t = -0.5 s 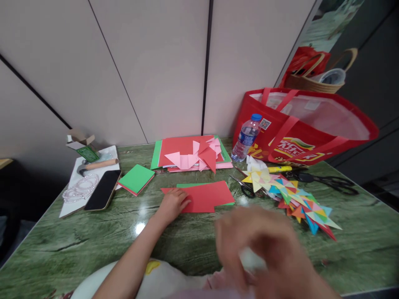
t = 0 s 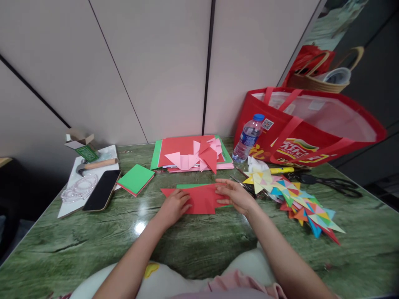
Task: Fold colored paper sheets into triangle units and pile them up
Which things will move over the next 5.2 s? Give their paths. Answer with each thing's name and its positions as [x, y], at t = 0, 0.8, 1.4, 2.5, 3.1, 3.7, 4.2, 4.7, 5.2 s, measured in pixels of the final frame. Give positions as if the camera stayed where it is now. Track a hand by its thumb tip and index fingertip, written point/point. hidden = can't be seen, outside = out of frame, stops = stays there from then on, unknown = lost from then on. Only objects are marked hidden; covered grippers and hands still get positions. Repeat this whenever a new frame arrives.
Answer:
left hand: [191, 206]/[193, 200] [194, 214]/[196, 201] [195, 208]/[193, 185] [195, 207]/[200, 197] stops
right hand: [217, 189]/[217, 182] [210, 195]/[206, 187] [205, 205]/[200, 199] [203, 211]/[198, 204] [209, 207]/[204, 205] stops

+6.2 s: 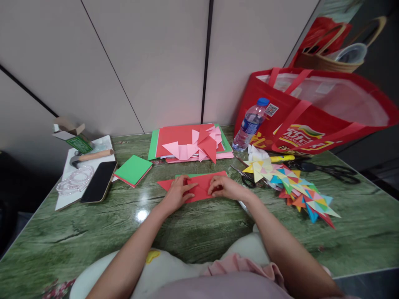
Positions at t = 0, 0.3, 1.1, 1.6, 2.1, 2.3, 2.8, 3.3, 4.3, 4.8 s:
right hand: [211, 197]/[207, 196] [213, 197]/[208, 196] [211, 197]/[207, 196] [211, 196]/[207, 196] [211, 196]/[207, 196] [211, 196]/[207, 196] [211, 196]/[207, 196] [207, 195]/[205, 196] [204, 189]/[203, 193] [216, 193]/[215, 195]

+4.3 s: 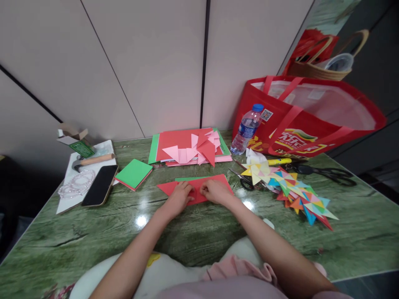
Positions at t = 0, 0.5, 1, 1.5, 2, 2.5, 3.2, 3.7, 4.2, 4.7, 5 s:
red paper strip with folded point: [194, 194] [195, 194] [191, 191] [187, 189] [184, 189] [187, 189] [204, 138] [205, 143] stops
red paper strip: [209, 179] [209, 179] [209, 179] [209, 179] [209, 179] [209, 179] [200, 187] stops
left hand: [192, 198]/[195, 194] [193, 198]/[194, 193] [192, 196]/[194, 199] [190, 197]/[192, 205] [188, 199]/[192, 206] [191, 202]/[193, 203] [194, 208]/[192, 188] [191, 209]/[191, 193] [190, 208]/[193, 197] [191, 206]/[193, 200] [188, 209]/[193, 200]
right hand: [203, 192]/[202, 196] [215, 195]/[214, 197] [205, 195]/[203, 199] [198, 190]/[196, 191] [187, 185]/[185, 185] [202, 193]/[200, 187] [211, 162]/[214, 150] [200, 215]/[190, 189] [200, 212]/[191, 188] unknown

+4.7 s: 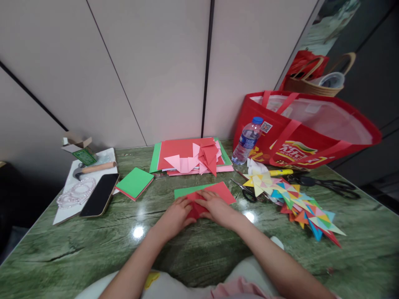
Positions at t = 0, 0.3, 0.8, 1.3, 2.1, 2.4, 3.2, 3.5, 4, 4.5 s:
red paper strip: [205, 198] [205, 197] [205, 197] [206, 195] [212, 198] [213, 200] [212, 202] [210, 199] stops
left hand: [194, 219]/[195, 211] [190, 221]/[195, 211] [188, 223]/[197, 212] [185, 212]/[193, 214] [191, 214]/[193, 217] [191, 212]/[193, 208] [192, 226]/[198, 213] [194, 228]/[197, 214] stops

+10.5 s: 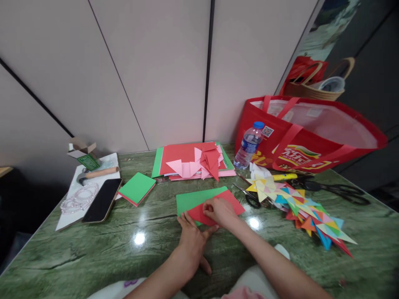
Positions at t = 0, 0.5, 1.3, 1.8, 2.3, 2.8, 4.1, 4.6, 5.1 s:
left hand: [210, 282]/[211, 223] [207, 269]/[201, 220] [200, 242]/[188, 217] [196, 239]/[193, 213] [196, 244]/[195, 217] [200, 245]/[202, 221] [200, 236]/[202, 223] [201, 232]/[202, 222] [195, 226]/[198, 210]
right hand: [206, 212]/[204, 214] [206, 214]/[204, 218] [221, 231]/[218, 236] [204, 219]/[206, 226] [198, 214]/[198, 221] [195, 214]/[196, 221] [189, 201]/[183, 202] [230, 202]/[230, 193] [221, 198]/[222, 200]

